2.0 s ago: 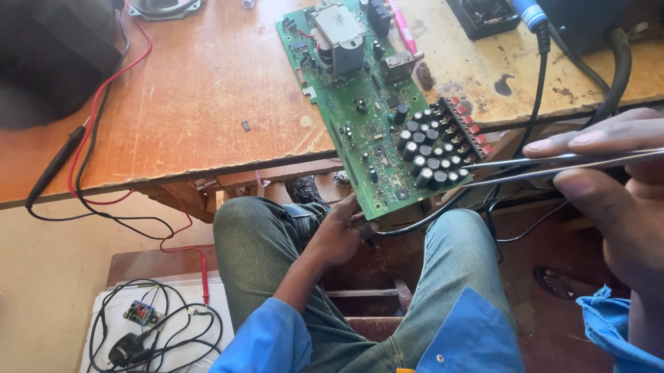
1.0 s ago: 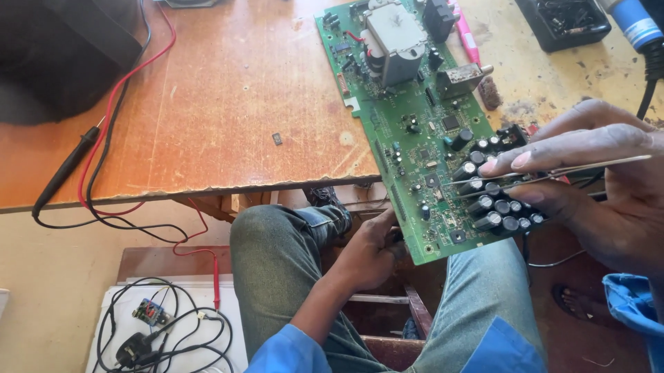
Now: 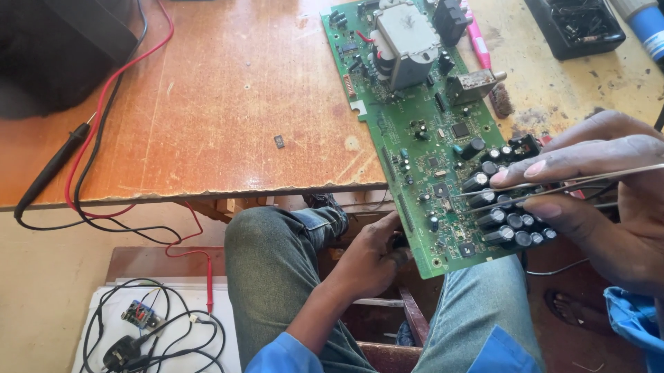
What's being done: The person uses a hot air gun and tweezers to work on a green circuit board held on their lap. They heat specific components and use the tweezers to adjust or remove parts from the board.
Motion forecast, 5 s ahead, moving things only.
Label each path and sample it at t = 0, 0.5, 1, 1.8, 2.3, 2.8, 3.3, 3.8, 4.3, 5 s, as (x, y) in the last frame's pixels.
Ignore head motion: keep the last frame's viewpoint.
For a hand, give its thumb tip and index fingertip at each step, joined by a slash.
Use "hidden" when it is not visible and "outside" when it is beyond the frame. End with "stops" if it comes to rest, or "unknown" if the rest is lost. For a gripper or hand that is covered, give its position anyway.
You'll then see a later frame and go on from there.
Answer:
metal tweezers: (564, 184) (561, 183) (560, 183) (560, 183) (558, 183) (564, 183) (572, 191) (572, 203) (581, 189) (552, 182)
left hand: (410, 252)/(428, 215) (403, 253)/(426, 213) (400, 255)/(427, 213) (402, 251)/(425, 206) (407, 250)/(424, 208) (406, 250)/(421, 206) (403, 252)/(421, 214) (402, 251)/(420, 211) (403, 251)/(416, 208) (409, 252)/(423, 208)
right hand: (533, 198)/(528, 163) (528, 195)/(524, 172) (524, 198)/(523, 166) (525, 199)/(523, 164) (529, 201)/(522, 164) (524, 199)/(529, 165) (523, 207)/(536, 174) (520, 224)/(526, 195) (534, 200)/(546, 175) (514, 194)/(505, 173)

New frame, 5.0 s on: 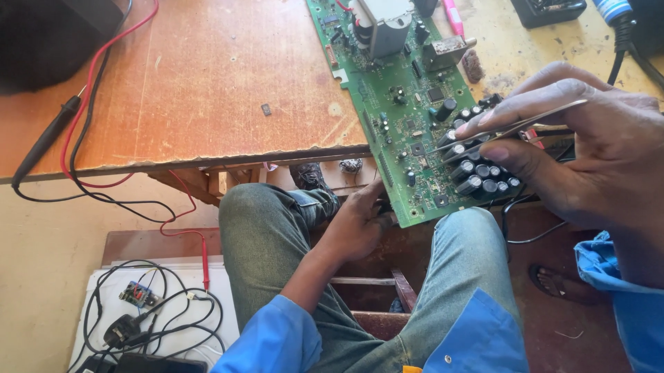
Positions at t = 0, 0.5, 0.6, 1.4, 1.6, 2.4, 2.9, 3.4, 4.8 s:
metal tweezers: (511, 127) (507, 127) (506, 125) (504, 114) (500, 110) (501, 114) (503, 115) (520, 111) (536, 111)
right hand: (480, 141)/(472, 123) (472, 144)/(471, 124) (473, 141)/(475, 120) (472, 130)/(462, 119) (471, 126)/(461, 115) (469, 130)/(464, 119) (470, 132)/(462, 119) (490, 130)/(477, 112) (510, 130)/(508, 98)

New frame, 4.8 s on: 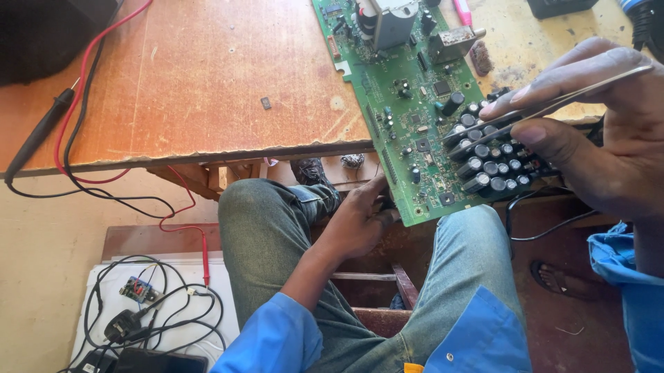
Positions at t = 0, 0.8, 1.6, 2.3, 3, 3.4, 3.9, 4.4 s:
metal tweezers: (548, 106) (545, 106) (538, 112) (529, 123) (521, 130) stops
right hand: (519, 125)/(518, 92) (516, 125)/(520, 92) (507, 131)/(509, 99) (511, 134)/(499, 113) (511, 139)/(497, 125) (511, 138)/(497, 122) (511, 136)/(497, 121) (507, 140)/(490, 122)

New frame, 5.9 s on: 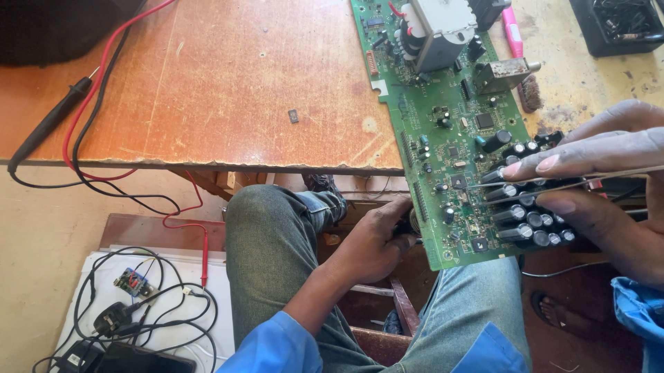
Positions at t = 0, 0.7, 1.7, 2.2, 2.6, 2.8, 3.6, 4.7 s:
metal tweezers: (571, 181) (564, 182) (565, 175) (564, 176) (563, 181) (564, 173) (564, 165) (560, 167)
right hand: (549, 190)/(534, 166) (535, 203)/(520, 166) (529, 195)/(499, 168) (527, 195)/(517, 164) (531, 197)/(517, 167) (528, 190)/(501, 166) (517, 190)/(505, 154) (515, 194)/(508, 155)

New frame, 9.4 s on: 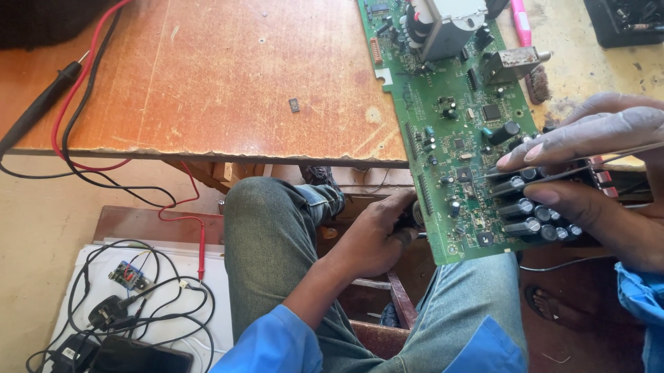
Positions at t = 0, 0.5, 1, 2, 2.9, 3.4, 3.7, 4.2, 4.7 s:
metal tweezers: (575, 164) (573, 163) (574, 164) (573, 163) (575, 162) (572, 161) (572, 161) (564, 165) (561, 167)
right hand: (530, 184)/(524, 150) (531, 185)/(527, 148) (532, 184)/(526, 147) (537, 186)/(532, 146) (531, 187)/(529, 150) (530, 185)/(527, 153) (532, 186)/(531, 151) (539, 181)/(528, 156) (545, 178)/(537, 152)

